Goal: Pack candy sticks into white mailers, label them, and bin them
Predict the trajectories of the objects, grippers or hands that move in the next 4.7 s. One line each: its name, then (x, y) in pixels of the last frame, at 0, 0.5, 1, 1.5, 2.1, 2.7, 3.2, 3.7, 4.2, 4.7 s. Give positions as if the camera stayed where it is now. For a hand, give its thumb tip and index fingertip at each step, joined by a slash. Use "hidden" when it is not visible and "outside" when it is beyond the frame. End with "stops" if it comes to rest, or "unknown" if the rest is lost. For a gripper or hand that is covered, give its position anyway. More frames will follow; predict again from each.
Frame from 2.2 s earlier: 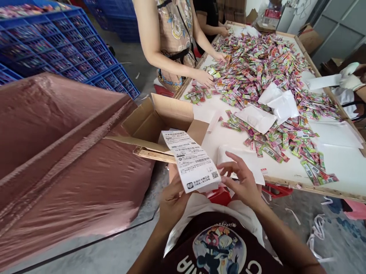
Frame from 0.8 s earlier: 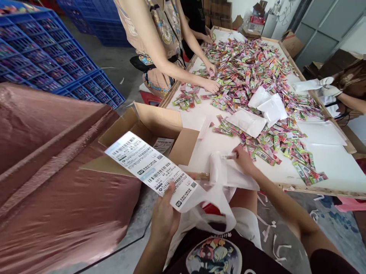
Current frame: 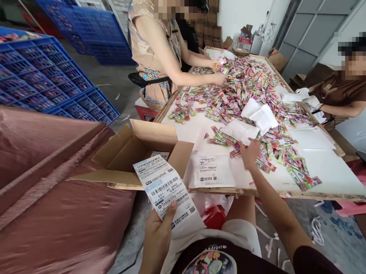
strip of shipping labels: (167, 194) (174, 191) (174, 189) (175, 192) (166, 196) (171, 192) (182, 182) (172, 191) (174, 181) (171, 197)
filled white mailer: (240, 131) (248, 113) (239, 175) (239, 175) (233, 172) (238, 174) stops
filled white mailer: (264, 119) (264, 119) (264, 119) (264, 119) (264, 119) (264, 116) (263, 116) (245, 134) (214, 164) (214, 164)
left hand: (175, 201)/(175, 194) (185, 200)/(180, 188) (190, 206)/(193, 197) (180, 188)/(189, 182) (168, 193)/(164, 186) (184, 191)/(180, 189) (194, 185)/(192, 186) (178, 188)/(167, 181) (200, 200)/(193, 193) (172, 189)/(182, 180)
right hand: (239, 141)/(245, 140) (265, 108)/(265, 107) (209, 157)/(208, 151) (212, 205)/(211, 209) (229, 169)/(231, 159) (256, 126)/(265, 120) (263, 127)/(267, 120) unknown

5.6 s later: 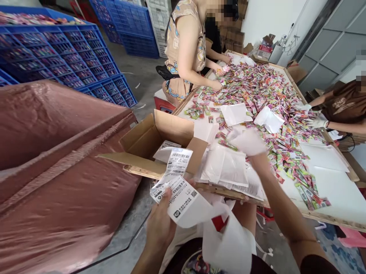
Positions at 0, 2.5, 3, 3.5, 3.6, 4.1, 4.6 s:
strip of shipping labels: (177, 190) hidden hidden (182, 174) (181, 175) (193, 183) (169, 191)
filled white mailer: (235, 114) (235, 114) (235, 114) (245, 125) (237, 158) (227, 174) (227, 174)

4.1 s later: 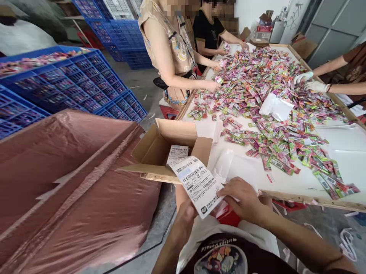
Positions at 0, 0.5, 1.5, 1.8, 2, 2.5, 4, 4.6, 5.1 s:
strip of shipping labels: (198, 185) (179, 194) (189, 175) (192, 170) (194, 172) (199, 183) (194, 191) (192, 195) (191, 183)
filled white mailer: (277, 107) (277, 107) (274, 103) (291, 94) (250, 142) (238, 166) (239, 169) outside hidden
left hand: (203, 201)/(212, 192) (176, 186)/(177, 182) unknown

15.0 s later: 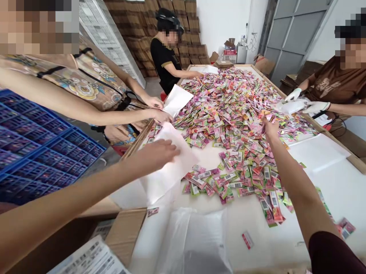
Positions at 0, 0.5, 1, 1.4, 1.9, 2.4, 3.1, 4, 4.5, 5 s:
open white mailer: (167, 164) outside outside outside outside outside outside outside outside outside
handful of candy sticks: (268, 119) (267, 221) outside hidden outside outside outside outside outside outside
filled white mailer: hidden hidden (233, 192) (233, 192) (233, 192) (233, 192) (253, 164) (249, 257) stops
left hand: (173, 159)/(173, 160) outside outside outside outside outside outside outside unknown
right hand: (262, 116)/(262, 118) (255, 273)/(248, 224) outside unknown

